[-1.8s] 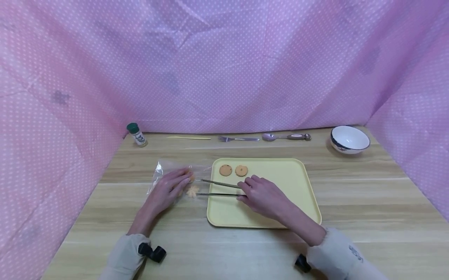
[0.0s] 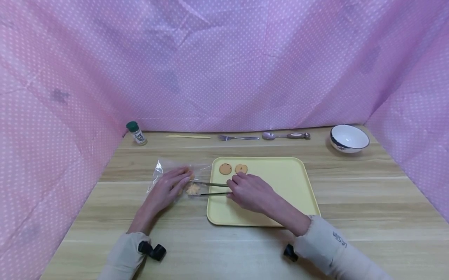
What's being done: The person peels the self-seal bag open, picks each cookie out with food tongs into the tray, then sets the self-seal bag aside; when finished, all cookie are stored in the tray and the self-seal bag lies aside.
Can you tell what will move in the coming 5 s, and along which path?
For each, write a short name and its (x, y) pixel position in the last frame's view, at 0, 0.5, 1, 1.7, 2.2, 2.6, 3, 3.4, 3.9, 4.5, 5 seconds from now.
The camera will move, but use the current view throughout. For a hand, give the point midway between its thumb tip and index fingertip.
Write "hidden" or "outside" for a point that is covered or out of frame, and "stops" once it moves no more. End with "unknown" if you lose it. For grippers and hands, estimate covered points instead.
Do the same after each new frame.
metal food tongs: (217, 189) (218, 189) (218, 190) (219, 189) (223, 187) (227, 186) (232, 185) (240, 182) (254, 181) (270, 179) (278, 178)
star-shaped butter cookie: (193, 189) (194, 188) (194, 189) (193, 189) (197, 186) (200, 185) (204, 182) (213, 179) (227, 175) (242, 171) (251, 169)
right hand: (229, 194) (230, 195) (231, 195) (231, 195) (235, 192) (239, 191) (244, 190) (253, 188) (267, 187) (282, 187) (291, 187)

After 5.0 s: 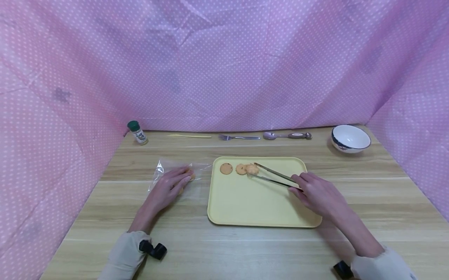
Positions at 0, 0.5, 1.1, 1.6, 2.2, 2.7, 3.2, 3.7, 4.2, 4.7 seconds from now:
metal food tongs: (279, 178) (285, 179) (287, 179) (288, 179) (275, 179) (257, 179) (243, 180) (233, 182) stops
right hand: (292, 187) (298, 187) (299, 189) (300, 188) (286, 186) (269, 186) (255, 186) (243, 187) stops

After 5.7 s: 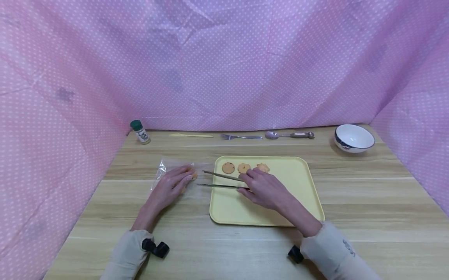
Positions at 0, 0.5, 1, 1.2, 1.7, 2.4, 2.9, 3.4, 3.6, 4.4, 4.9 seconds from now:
metal food tongs: (229, 182) (225, 180) (220, 180) (220, 180) (218, 179) (218, 180) (218, 180) (221, 181) (223, 181) (248, 179) (269, 175)
round chocolate chip cookie: (194, 174) (194, 174) (194, 174) (194, 174) (194, 174) (194, 174) (193, 174) (193, 177) (195, 178) (220, 172) (240, 166)
right hand: (238, 187) (232, 185) (227, 186) (226, 186) (225, 184) (224, 185) (225, 185) (228, 186) (231, 186) (259, 185) (281, 183)

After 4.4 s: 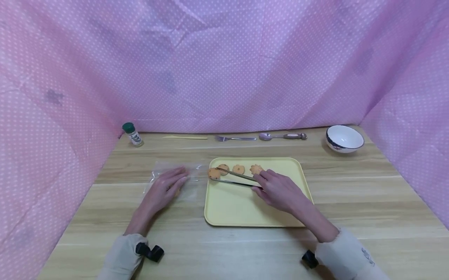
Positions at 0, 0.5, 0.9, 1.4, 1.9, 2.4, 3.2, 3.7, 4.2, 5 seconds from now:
metal food tongs: (243, 180) (263, 176) (275, 177) (287, 178) (298, 180) (302, 182) (304, 181) (303, 181) (291, 180) (256, 178)
round chocolate chip cookie: (214, 173) (234, 167) (248, 166) (260, 165) (270, 167) (275, 168) stops
right hand: (253, 186) (274, 184) (287, 186) (300, 187) (311, 189) (316, 191) (318, 192) (317, 191) (304, 189) (268, 186)

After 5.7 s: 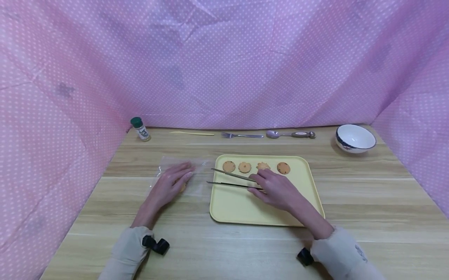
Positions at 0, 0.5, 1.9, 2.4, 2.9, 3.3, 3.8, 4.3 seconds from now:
metal food tongs: (239, 180) (229, 182) (213, 187) (212, 187) (212, 187) (213, 187) (214, 188) (218, 187)
right hand: (248, 186) (238, 186) (217, 190) (216, 190) (217, 191) (218, 191) (220, 192) (224, 192)

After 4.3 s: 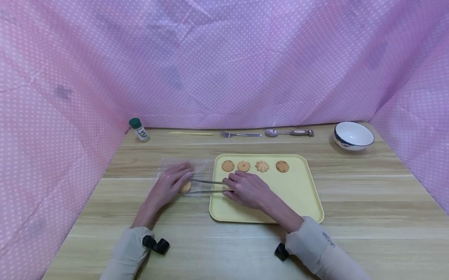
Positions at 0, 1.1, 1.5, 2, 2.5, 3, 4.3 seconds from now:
metal food tongs: (217, 187) (233, 186) (247, 188) (255, 188) (257, 190) (257, 189) (233, 184)
round ridged butter cookie: (185, 187) (202, 182) (215, 182) (225, 182) stops
right hand: (223, 191) (242, 191) (255, 193) (265, 193) (266, 194) (267, 195) (240, 187)

